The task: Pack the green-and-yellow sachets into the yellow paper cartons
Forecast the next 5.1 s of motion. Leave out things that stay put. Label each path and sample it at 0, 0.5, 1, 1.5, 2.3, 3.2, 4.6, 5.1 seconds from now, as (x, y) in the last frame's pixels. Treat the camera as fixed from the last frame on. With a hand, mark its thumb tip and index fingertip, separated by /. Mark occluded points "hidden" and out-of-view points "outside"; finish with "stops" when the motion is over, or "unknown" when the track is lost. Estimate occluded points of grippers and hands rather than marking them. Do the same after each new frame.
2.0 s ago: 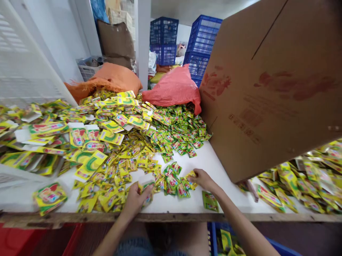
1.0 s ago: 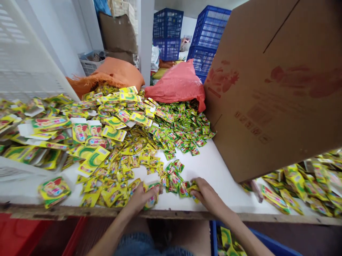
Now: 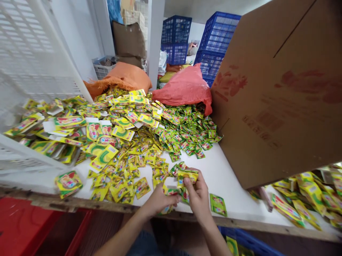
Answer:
yellow paper carton: (105, 157) (105, 157) (105, 157) (105, 157) (105, 157) (108, 158) (145, 190) (156, 191)
bunch of green-and-yellow sachets: (187, 177) (177, 182) hidden hidden hidden hidden hidden hidden
bunch of green-and-yellow sachets: hidden hidden hidden hidden hidden hidden (152, 158) (166, 165)
left hand: (183, 198)/(181, 189) (181, 199)/(182, 180) (174, 190)/(167, 176) (168, 185)/(168, 184) (168, 182)/(170, 182) (111, 162)/(111, 156) (147, 184)/(146, 172) (154, 179)/(155, 170)
right hand: (186, 180)/(185, 174) (177, 186)/(173, 177) (176, 190)/(176, 182) (173, 186)/(171, 185) (172, 183)/(171, 183) (213, 209)/(210, 204) (148, 158)/(151, 156) (164, 164)/(164, 159)

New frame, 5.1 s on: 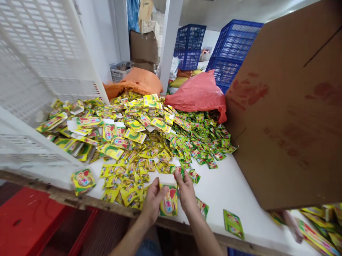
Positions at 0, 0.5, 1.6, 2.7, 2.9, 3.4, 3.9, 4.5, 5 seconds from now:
yellow paper carton: (169, 199) (170, 204) (176, 202) (173, 204) stops
bunch of green-and-yellow sachets: (179, 172) (183, 192) (183, 186) (177, 194) hidden hidden hidden hidden hidden
left hand: (168, 186)/(167, 176) (169, 192)/(168, 181) (184, 204)/(183, 192) (181, 200)/(180, 189) (177, 198)/(171, 183) (173, 198)/(173, 195) (172, 196)/(173, 191) (171, 191)/(173, 191) (170, 192)/(174, 190)
right hand: (178, 171)/(176, 165) (182, 198)/(176, 185) (187, 186)/(185, 185) (181, 194)/(179, 196) (178, 199)/(176, 195) (180, 197)/(176, 193) (179, 195)/(174, 188) (178, 194)/(175, 194) (177, 191)/(176, 195)

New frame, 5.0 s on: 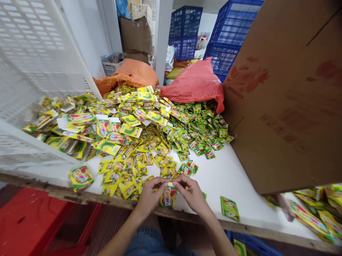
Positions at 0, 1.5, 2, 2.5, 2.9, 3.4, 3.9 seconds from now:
yellow paper carton: (131, 130) (130, 129) (151, 172) (147, 176) (155, 177) (168, 187) (170, 200)
bunch of green-and-yellow sachets: hidden (198, 197) (199, 200) (172, 160) (179, 163) (176, 168) (170, 179)
left hand: (167, 184)/(171, 182) (133, 130)/(134, 126) (150, 166)/(150, 163) (152, 174)/(151, 171) (161, 177)/(161, 172) (177, 190)/(175, 192) (177, 192)/(176, 188)
right hand: (175, 182)/(173, 186) (231, 219)/(228, 212) (199, 199)/(199, 196) (168, 156)/(172, 162) (177, 161)/(179, 158) (179, 166)/(177, 159) (175, 180)/(167, 170)

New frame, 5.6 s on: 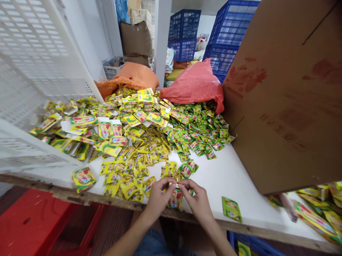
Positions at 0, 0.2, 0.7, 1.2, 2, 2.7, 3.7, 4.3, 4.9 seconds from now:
yellow paper carton: (118, 141) (118, 141) (118, 141) (121, 142) (124, 144) (166, 172) (192, 196) (183, 197) (181, 195)
bunch of green-and-yellow sachets: hidden hidden hidden hidden (179, 169) (190, 172) (200, 188) (197, 193) (188, 184)
left hand: (176, 185)/(178, 184) (175, 188)/(178, 186) (137, 158)/(140, 148) (124, 148)/(125, 140) (132, 149)/(125, 142) (171, 176)/(170, 170) (196, 208)/(198, 203) (193, 199)/(195, 188) (191, 200)/(193, 186)

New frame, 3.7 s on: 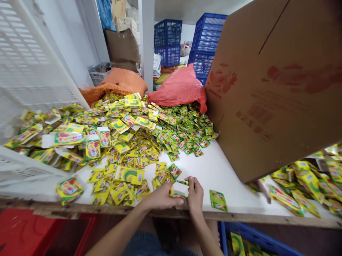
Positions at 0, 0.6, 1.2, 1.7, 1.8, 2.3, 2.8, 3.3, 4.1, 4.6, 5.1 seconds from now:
yellow paper carton: (179, 192) (169, 193) (169, 193) (169, 195) (169, 195) (167, 193) (165, 195) (165, 196) hidden hidden hidden
yellow paper carton: (130, 175) (130, 175) (130, 175) (130, 175) (130, 175) (130, 175) (130, 175) (130, 175) (149, 188) (140, 180) (143, 184)
bunch of green-and-yellow sachets: (187, 184) (184, 189) (175, 181) hidden hidden hidden hidden hidden hidden hidden hidden
bunch of green-and-yellow sachets: hidden hidden hidden hidden hidden hidden hidden hidden (174, 171) (170, 164) (157, 170)
left hand: (183, 203)/(186, 198) (178, 194)/(182, 185) (179, 196)/(181, 183) (178, 196)/(179, 182) (178, 195)/(178, 181) (169, 190)/(169, 185) (167, 187)/(171, 186) (168, 189)/(171, 186) (142, 185)/(152, 188) (141, 181)/(133, 169) (146, 178)/(143, 171)
right hand: (191, 177)/(186, 181) (185, 183)/(181, 183) (177, 183)/(173, 181) (172, 187)/(171, 189) (171, 189)/(170, 191) (176, 187)/(174, 184) (173, 188)/(170, 186) (172, 189)/(168, 185) (183, 175)/(184, 175) (169, 161)/(172, 167) (158, 168)/(161, 169)

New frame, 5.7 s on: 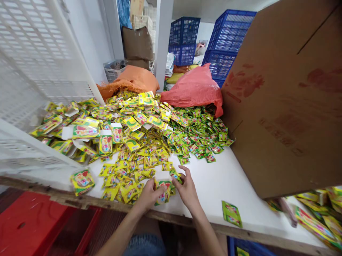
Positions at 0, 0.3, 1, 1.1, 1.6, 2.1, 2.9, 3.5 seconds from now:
yellow paper carton: (162, 188) (163, 188) (170, 196) stops
bunch of green-and-yellow sachets: (177, 178) (186, 175) (178, 181) (176, 184) (176, 184) (175, 180) (173, 183) hidden
left hand: (168, 185)/(167, 177) (169, 187)/(169, 179) (178, 195)/(177, 185) (178, 196)/(177, 185) (179, 197)/(178, 189) (179, 193)/(178, 184) (181, 196)/(180, 187) (175, 193)/(168, 177)
right hand: (173, 177)/(175, 171) (184, 175)/(184, 173) (182, 182)/(179, 182) (180, 185)/(176, 183) (179, 186)/(178, 188) (176, 182)/(175, 178) (177, 185)/(175, 194) (179, 190)/(177, 185)

